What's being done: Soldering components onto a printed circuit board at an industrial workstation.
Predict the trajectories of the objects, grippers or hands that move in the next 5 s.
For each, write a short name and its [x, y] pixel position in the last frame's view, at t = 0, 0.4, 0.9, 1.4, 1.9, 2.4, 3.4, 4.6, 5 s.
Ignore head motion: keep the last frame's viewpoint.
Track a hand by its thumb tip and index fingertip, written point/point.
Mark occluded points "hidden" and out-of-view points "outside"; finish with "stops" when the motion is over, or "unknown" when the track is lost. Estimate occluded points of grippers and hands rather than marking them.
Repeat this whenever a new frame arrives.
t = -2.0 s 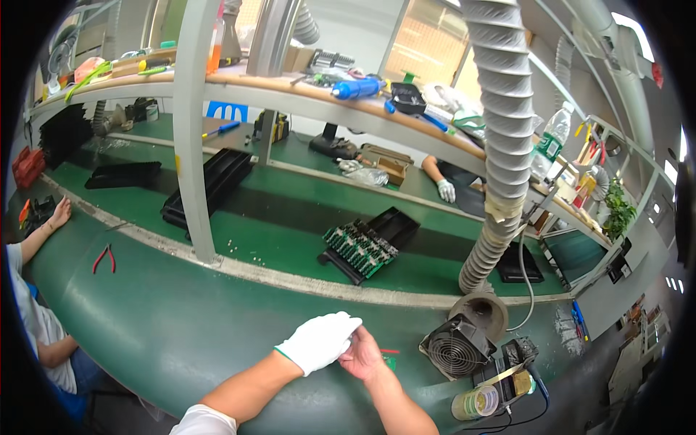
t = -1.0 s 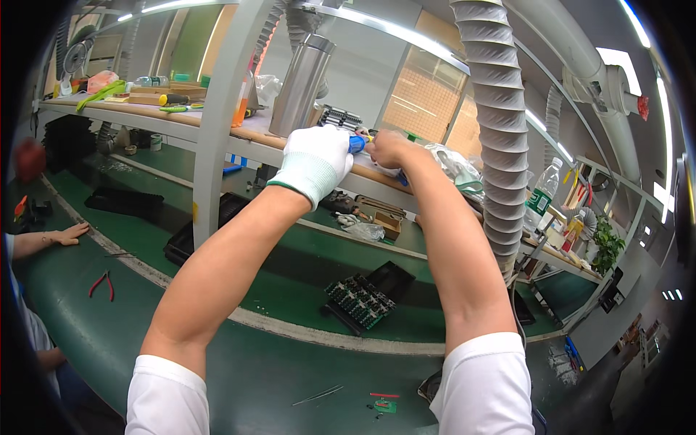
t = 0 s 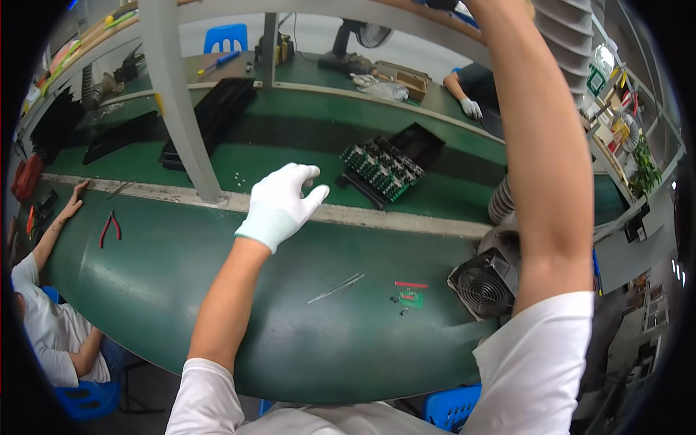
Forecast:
stack of green circuit boards: [378, 172] [378, 172] [375, 171] [342, 246] [339, 245] [332, 242] [341, 246] stops
long green circuit board: [398, 157] [398, 157] [398, 157] [391, 159] [389, 155] [343, 229] [405, 259] [385, 316] [387, 316]
left hand: [317, 189]/[311, 171] [347, 188]/[336, 181] [350, 147]/[339, 150] [314, 236]/[303, 229] [318, 231]/[307, 222] [301, 217]/[299, 218] [304, 212]/[306, 204] [361, 315]/[358, 292] [350, 314]/[352, 295]
right hand: outside [413, 181]/[410, 198] [407, 178]/[406, 185] [393, 166]/[412, 157] [397, 171]/[407, 151] [367, 258]/[366, 216] [409, 267]/[407, 247] [403, 328]/[406, 314] [409, 325]/[412, 311]

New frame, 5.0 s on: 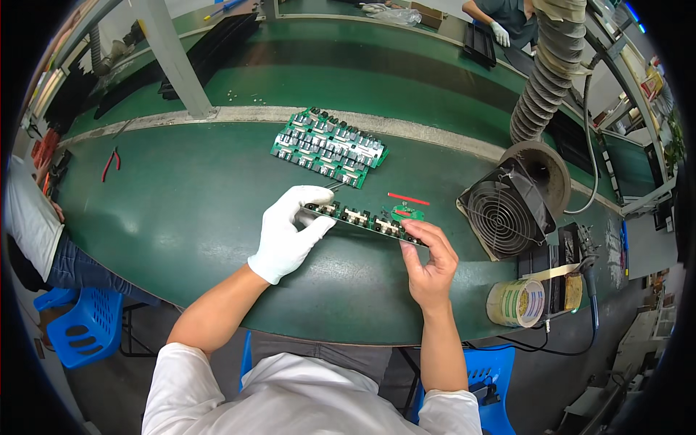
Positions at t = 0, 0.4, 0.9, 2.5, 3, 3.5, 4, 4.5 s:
right hand: [402, 247]/[405, 226] [403, 246]/[407, 227] [403, 247]/[410, 226] [407, 247]/[422, 228] [407, 247]/[421, 227] [409, 252]/[425, 240] stops

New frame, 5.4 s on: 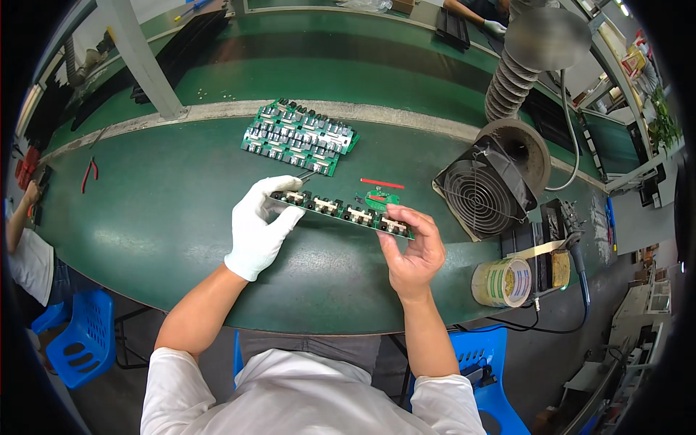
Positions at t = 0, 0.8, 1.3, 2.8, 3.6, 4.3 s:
long green circuit board: [343, 213] [347, 227] [326, 223] [345, 205] stops
left hand: [297, 213]/[292, 180] [301, 221]/[296, 180] [304, 238]/[312, 216] [290, 215]/[298, 182] [290, 218]/[295, 189] [298, 220]/[299, 187]
right hand: [379, 235]/[399, 213] [367, 246]/[383, 218] [352, 235]/[345, 204] [388, 221]/[408, 200] [386, 225]/[412, 199] [386, 225]/[424, 189]

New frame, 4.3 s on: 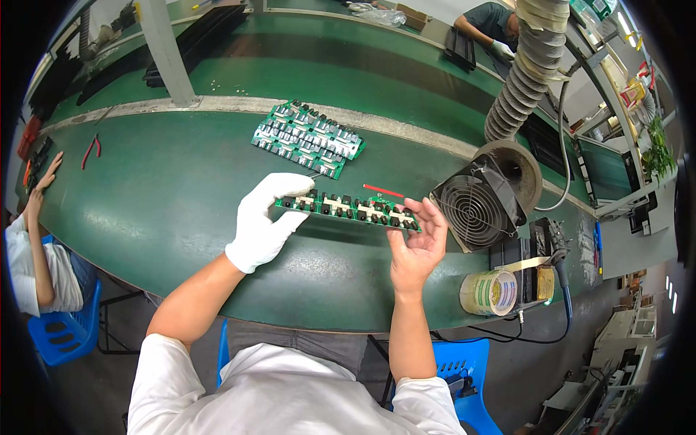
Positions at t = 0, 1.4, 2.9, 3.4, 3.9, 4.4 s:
long green circuit board: [348, 211] [347, 213] [342, 235] [395, 241] [370, 224] [359, 214]
left hand: [304, 217]/[308, 186] [312, 226]/[311, 199] [331, 254]/[334, 231] [330, 234]/[333, 204] [310, 223]/[314, 201] [302, 222]/[307, 203]
right hand: [385, 230]/[424, 199] [389, 225]/[413, 196] [361, 236]/[355, 213] [359, 246]/[365, 225] [377, 237]/[391, 196] [390, 228]/[395, 193]

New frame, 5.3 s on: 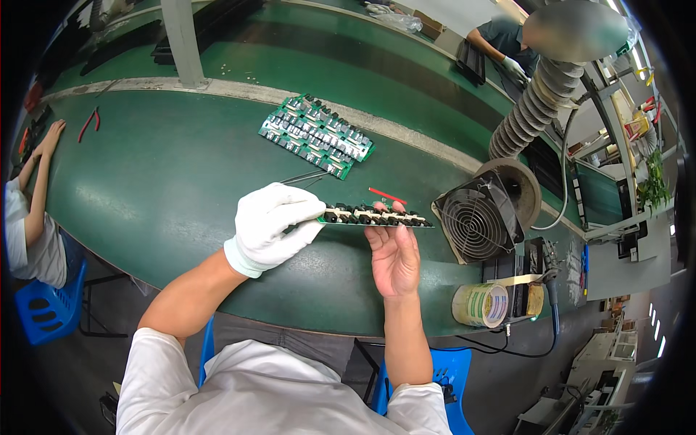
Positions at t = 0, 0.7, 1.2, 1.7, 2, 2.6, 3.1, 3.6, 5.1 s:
long green circuit board: [362, 217] [372, 217] [383, 222] [381, 222] [381, 223] [382, 222] [381, 230] [377, 231] [371, 231]
left hand: [315, 222]/[321, 208] [318, 222]/[324, 207] [312, 213]/[320, 196] [312, 210]/[320, 191] [312, 212]/[320, 192] [323, 217]/[326, 190] [329, 226]/[337, 209] [329, 228]/[340, 214] [327, 236]/[334, 206]
right hand: [397, 229]/[397, 200] [406, 231]/[407, 202] [398, 238]/[420, 215] unknown

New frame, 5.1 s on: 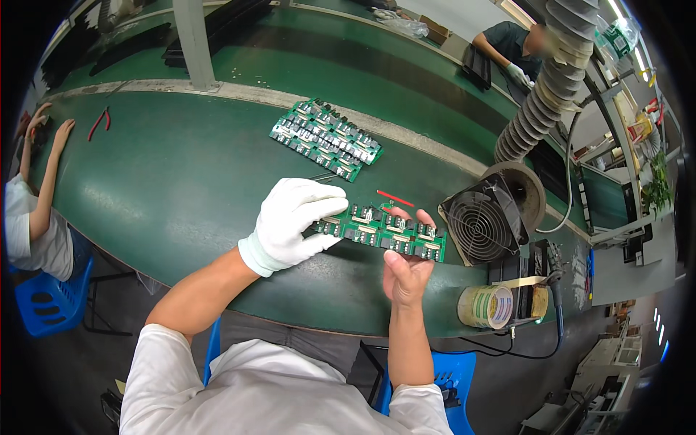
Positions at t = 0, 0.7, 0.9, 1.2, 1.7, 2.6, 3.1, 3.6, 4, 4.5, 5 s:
long green circuit board: [378, 231] [387, 236] [386, 236] [387, 232] [384, 227] [389, 238] [382, 227] [381, 227] [386, 227] [362, 272] [349, 284]
left hand: [336, 235]/[343, 206] [336, 229]/[344, 207] [336, 228]/[344, 207] [335, 226]/[344, 206] [331, 229]/[343, 207] [341, 242]/[354, 218] [323, 222]/[335, 198] [320, 221]/[333, 198] [321, 219]/[331, 195] [322, 234]/[329, 219] [273, 264]/[282, 242]
right hand: [381, 256]/[421, 210] [382, 251]/[418, 236] [381, 251]/[418, 237] [382, 249]/[418, 233] [383, 247]/[418, 219] [376, 254]/[416, 230] [387, 252]/[426, 222] [386, 253]/[425, 222] [400, 248]/[426, 213] [384, 313]/[393, 298] [372, 310]/[386, 294]

